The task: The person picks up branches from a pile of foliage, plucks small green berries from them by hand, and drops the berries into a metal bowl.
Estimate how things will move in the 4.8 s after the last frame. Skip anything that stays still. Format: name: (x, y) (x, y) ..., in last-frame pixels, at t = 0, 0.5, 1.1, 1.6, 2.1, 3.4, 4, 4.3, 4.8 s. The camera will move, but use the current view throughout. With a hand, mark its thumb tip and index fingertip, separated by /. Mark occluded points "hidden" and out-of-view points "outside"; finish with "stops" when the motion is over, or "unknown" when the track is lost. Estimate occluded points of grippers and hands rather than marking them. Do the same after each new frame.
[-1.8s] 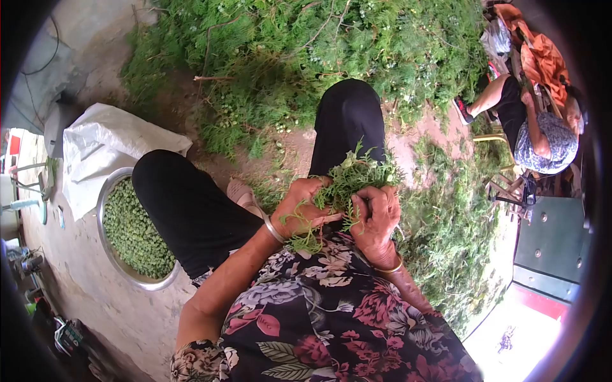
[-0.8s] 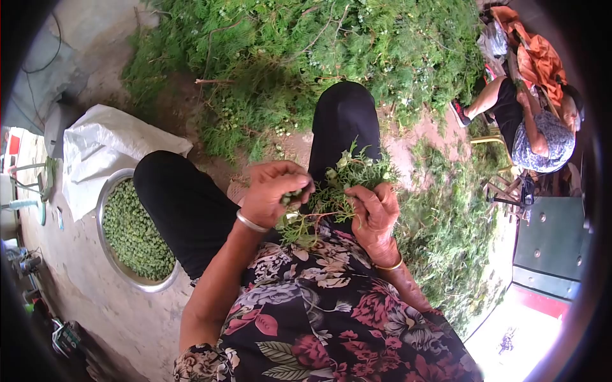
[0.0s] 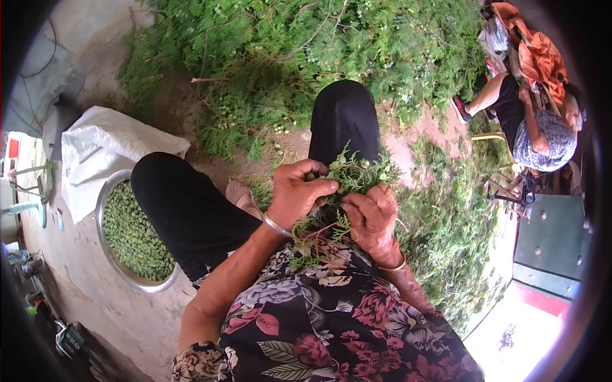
small cypress sprig with berries: (344, 196) (342, 196) (346, 197) (352, 190) (343, 200) (361, 185) (348, 202) (338, 203) (331, 203)
handful of green berries: (312, 177) (131, 209) hidden hidden hidden hidden hidden hidden hidden
left hand: (335, 184)/(330, 177) (123, 193)/(123, 185) (313, 189)/(313, 180) (340, 193)/(339, 184) (292, 164)/(294, 155) (352, 175)/(345, 174) (334, 189)/(331, 178) (313, 193)/(313, 184) (296, 157)/(305, 163)
right hand: (348, 206)/(349, 198) (352, 204)/(353, 198) (356, 207)/(357, 201) (357, 202)/(365, 183) (361, 200)/(365, 189) (344, 213)/(340, 202) (366, 206)/(384, 195) (354, 205)/(369, 192) (354, 204)/(369, 189)

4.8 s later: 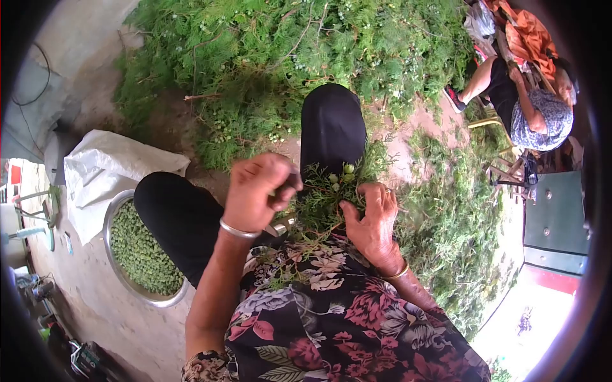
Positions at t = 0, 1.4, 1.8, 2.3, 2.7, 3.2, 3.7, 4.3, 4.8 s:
small cypress sprig with berries: (325, 205) (332, 206) (327, 206) (332, 207) (332, 208) (331, 206) (326, 206) (348, 198) (324, 202)
handful of green berries: hidden (313, 177) (280, 168) (307, 168) (308, 169) hidden hidden hidden hidden
left hand: (283, 165)/(293, 169) (325, 189)/(321, 181) (274, 149)/(282, 154) (330, 174)/(323, 167) (328, 175)/(324, 170) (110, 197)/(107, 189) (230, 190)/(228, 179) (337, 217)/(330, 210) (289, 188)/(292, 188)
right hand: (348, 204)/(360, 189) (345, 201)/(365, 188) (347, 201)/(368, 189) (346, 201)/(367, 190) (347, 200)/(367, 189) (358, 197)/(372, 190) (352, 197)/(366, 189) (375, 167)/(384, 179) (358, 192)/(352, 179)

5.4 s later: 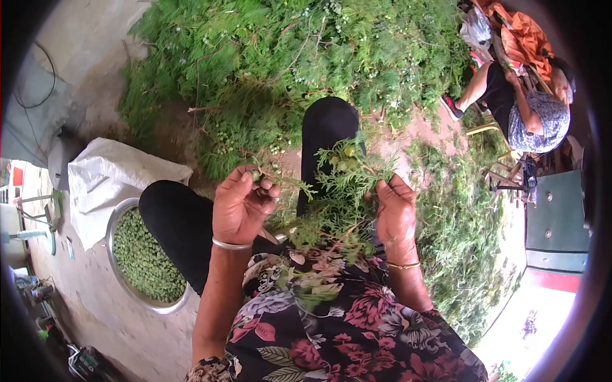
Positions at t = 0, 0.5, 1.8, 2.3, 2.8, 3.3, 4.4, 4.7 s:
small cypress sprig with berries: (339, 201) (354, 198) (334, 205) (346, 214) (356, 222) (339, 213) (328, 213) (327, 213)
left hand: (248, 175)/(258, 173) (346, 201)/(345, 195) (315, 170)/(316, 166) (238, 147)/(250, 141) (349, 191)/(355, 181) (318, 180)/(322, 183) (315, 180)/(314, 167) (317, 188)/(312, 179)
right hand: (378, 181)/(380, 188) (361, 200)/(364, 182) (349, 213)/(350, 195) (383, 197)/(386, 191) (380, 184)/(388, 186) (349, 206)/(356, 207) (343, 225)/(340, 218) (344, 225)/(342, 220)

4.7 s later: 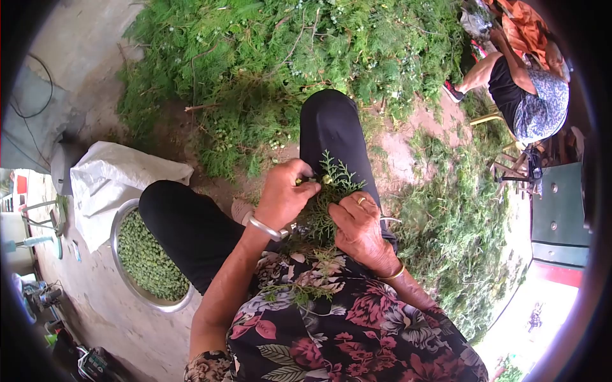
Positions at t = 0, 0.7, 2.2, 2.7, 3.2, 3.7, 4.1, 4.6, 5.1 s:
small cypress sprig with berries: (323, 210) (320, 211) (370, 148) (386, 142) hidden hidden hidden hidden hidden
forked cypress branch: hidden hidden hidden hidden (271, 75) (271, 75) (280, 63) (243, 70) (215, 56)
left hand: (312, 185)/(307, 175) (293, 159)/(289, 169) (147, 244)/(143, 243) (115, 229)/(117, 223) (148, 166)/(151, 164) (243, 123)/(237, 107) (281, 82)/(273, 62) (221, 50)/(232, 56) (158, 33)/(169, 26)
right hand: (341, 222)/(338, 217) (342, 222)/(338, 218) (394, 183)/(393, 195) (411, 175)/(409, 178) (470, 207)/(467, 212) (250, 75)/(253, 66) (252, 80)/(260, 70) (260, 79)/(267, 74) (270, 43)/(275, 48)

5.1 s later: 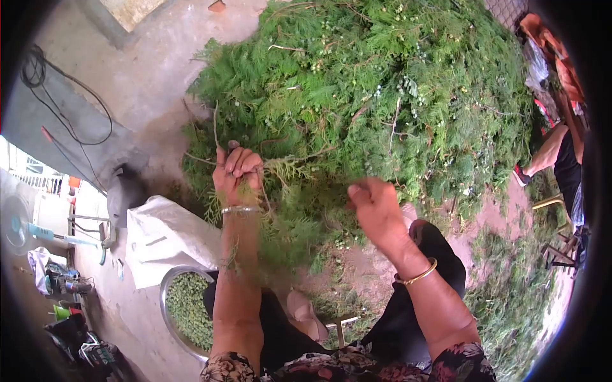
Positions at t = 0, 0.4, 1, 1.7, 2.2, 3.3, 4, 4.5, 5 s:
forked cypress branch: (285, 201) (283, 201) (274, 191) (277, 181) (267, 192) (282, 205) (240, 208) (276, 244) (274, 161)
small green berry cluster: hidden hidden hidden hidden hidden hidden (315, 218) (319, 219) (345, 202)
left hand: (215, 145)/(227, 146) (218, 146)/(226, 142) (209, 137)/(212, 136) (212, 142)/(209, 147) (202, 137)/(198, 146) (220, 156)/(219, 162) (183, 167)/(205, 170) (284, 206)/(285, 211) (331, 153)/(333, 140)
right hand: (349, 191)/(354, 192) (328, 220)/(333, 219) (295, 256)/(287, 236) (301, 273)/(306, 273) (305, 241)/(298, 235) (297, 254)/(298, 240) (324, 219)/(314, 212) (321, 213)/(316, 216) (327, 214)/(328, 223)

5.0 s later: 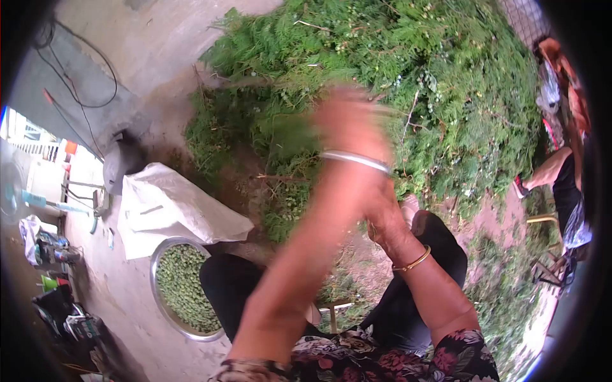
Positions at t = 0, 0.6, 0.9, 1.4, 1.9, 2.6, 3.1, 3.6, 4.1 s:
large leafy cypress branch: (316, 177) (330, 164) (332, 173) (345, 196) (329, 128) (343, 148) (343, 148) (343, 148) (343, 165)
small green berry cluster: (373, 178) (401, 162) (397, 157) (414, 145) (443, 141) hidden hidden hidden hidden
left hand: (358, 130)/(360, 117) (307, 147)/(295, 144) (310, 190)/(297, 186) (315, 232)/(302, 230) (287, 202)/(282, 212) (309, 217)/(321, 218) (169, 251)/(149, 242) (355, 237)/(344, 231) (346, 240)/(346, 243)
right hand: (350, 189)/(349, 199) (405, 157)/(397, 166) (403, 152)/(393, 156) (420, 142)/(407, 146) (449, 140)/(438, 142) (328, 233)/(322, 227) (366, 166)/(362, 174) (363, 175)/(358, 179) (366, 178)/(372, 185)

